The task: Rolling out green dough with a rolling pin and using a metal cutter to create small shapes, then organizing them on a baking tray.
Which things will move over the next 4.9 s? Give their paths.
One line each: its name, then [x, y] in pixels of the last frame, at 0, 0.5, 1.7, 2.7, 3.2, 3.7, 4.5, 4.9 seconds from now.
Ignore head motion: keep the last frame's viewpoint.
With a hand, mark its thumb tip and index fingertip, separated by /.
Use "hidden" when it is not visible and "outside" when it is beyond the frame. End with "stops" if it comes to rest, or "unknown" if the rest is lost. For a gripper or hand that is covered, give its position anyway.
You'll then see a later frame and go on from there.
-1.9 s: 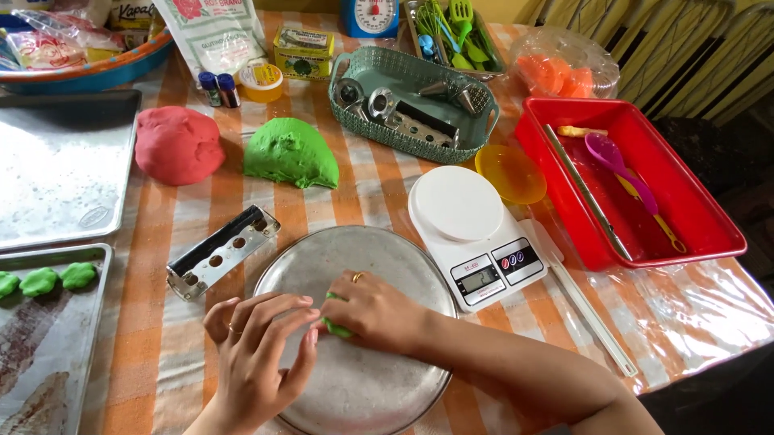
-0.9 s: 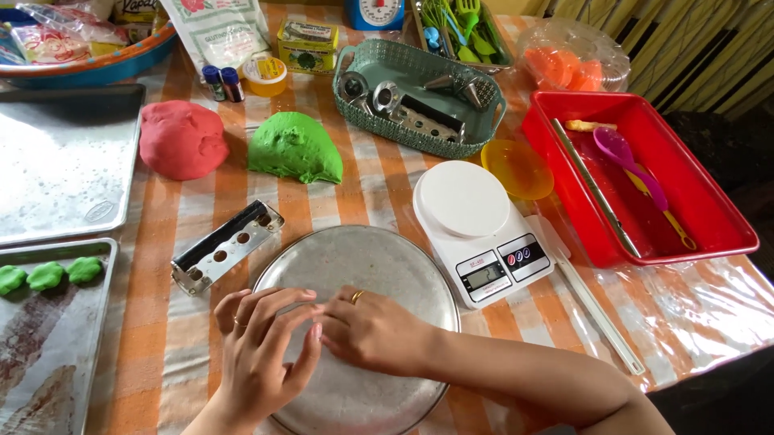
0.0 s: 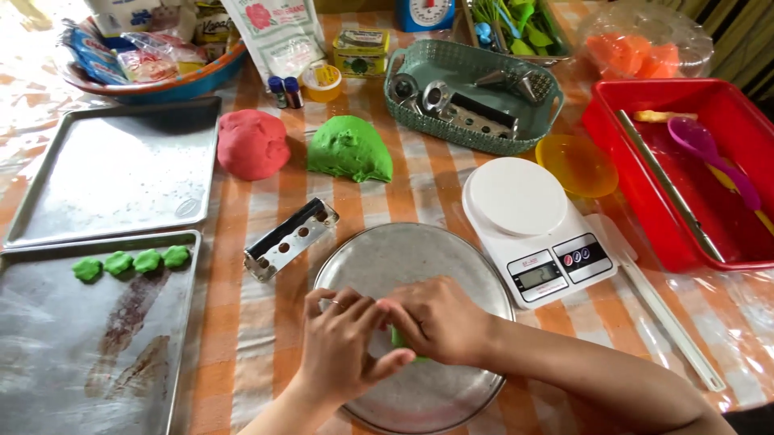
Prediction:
small piece of green dough: [406, 337] [397, 333] [376, 308] [385, 329] [390, 321] [387, 293] [415, 317] [414, 331]
left hand: [414, 350]/[386, 327] [399, 343]/[395, 335] [368, 307]/[385, 310] [383, 323]/[357, 346] [371, 299]/[354, 338] [384, 307]/[387, 293] [376, 308]/[371, 273] [357, 332]/[351, 301]
right hand: [382, 311]/[390, 329] [372, 308]/[399, 319] [387, 277]/[415, 305] [370, 300]/[398, 311] [378, 282]/[407, 299] [387, 273]/[391, 263] [400, 276]/[409, 249] [340, 335]/[318, 274]

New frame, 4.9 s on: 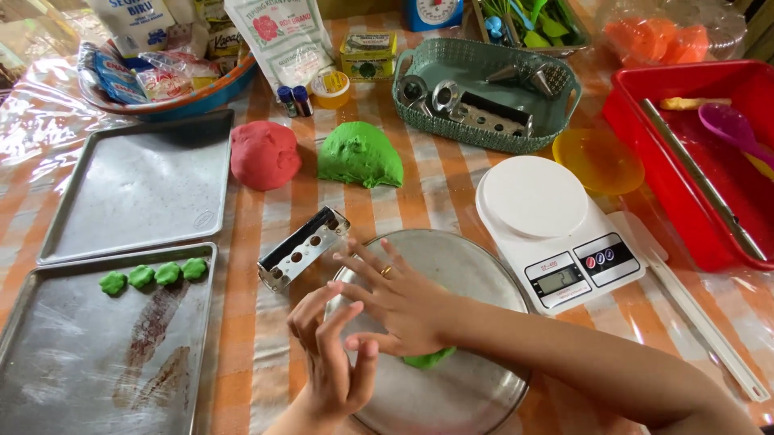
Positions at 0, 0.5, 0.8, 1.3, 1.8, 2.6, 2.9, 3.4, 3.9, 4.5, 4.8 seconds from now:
small piece of green dough: [426, 338] [419, 327] [420, 329] [418, 330] [415, 328] [423, 329] [420, 320] [422, 314] [425, 318] [423, 307] [421, 301]
left hand: [366, 342]/[359, 309] [371, 340]/[354, 275] [371, 345]/[351, 281] [367, 342]/[351, 281] [373, 337]/[362, 302] [448, 385]/[420, 344] [438, 367]/[417, 352] [422, 342]/[414, 348] [424, 354]/[417, 339] [414, 336]/[408, 315] [413, 322]/[413, 312]
right hand: [350, 344]/[326, 281] [350, 334]/[320, 285] [352, 296]/[344, 259] [341, 320]/[340, 250] [434, 232]/[425, 222] [431, 349]/[423, 317] [439, 362]/[440, 347] [450, 349]/[439, 336] [457, 351]/[443, 336] [440, 339]/[440, 307] [446, 314]/[441, 300]

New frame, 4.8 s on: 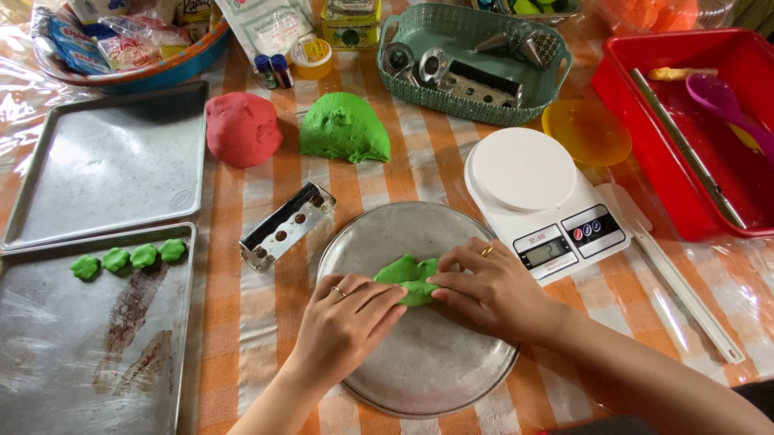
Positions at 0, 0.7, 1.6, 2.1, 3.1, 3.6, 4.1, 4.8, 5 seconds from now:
small piece of green dough: [410, 282] [406, 268] [411, 279] [408, 267] [407, 301] [410, 309] [419, 297] [406, 305] [404, 304]
left hand: [402, 303]/[402, 293] [402, 284]/[401, 267] [410, 305]/[384, 266] [393, 284]/[403, 258] [419, 309]/[418, 312] [411, 330]/[397, 286] [421, 328]/[409, 304] [430, 331]/[418, 320] [430, 326]/[413, 331]
right hand: [435, 294]/[430, 280] [432, 279]/[411, 264] [422, 305]/[422, 262] [429, 284]/[411, 251] [424, 317]/[419, 297] [425, 323]/[420, 279] [428, 311]/[418, 281] [433, 330]/[430, 316] [435, 325]/[427, 322]

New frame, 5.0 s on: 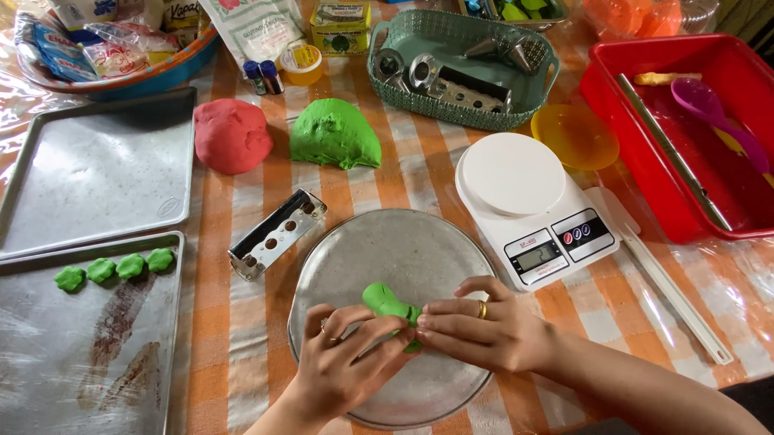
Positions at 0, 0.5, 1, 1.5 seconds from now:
small piece of green dough: [395, 313] [404, 333] [406, 321] [406, 323]
left hand: [422, 335]/[405, 340] [420, 371]/[399, 291] [405, 332]/[395, 302] [387, 340]/[387, 308]
right hand: [427, 334]/[419, 330] [430, 326]/[425, 328] [431, 345]/[425, 317] [432, 336]/[418, 291]

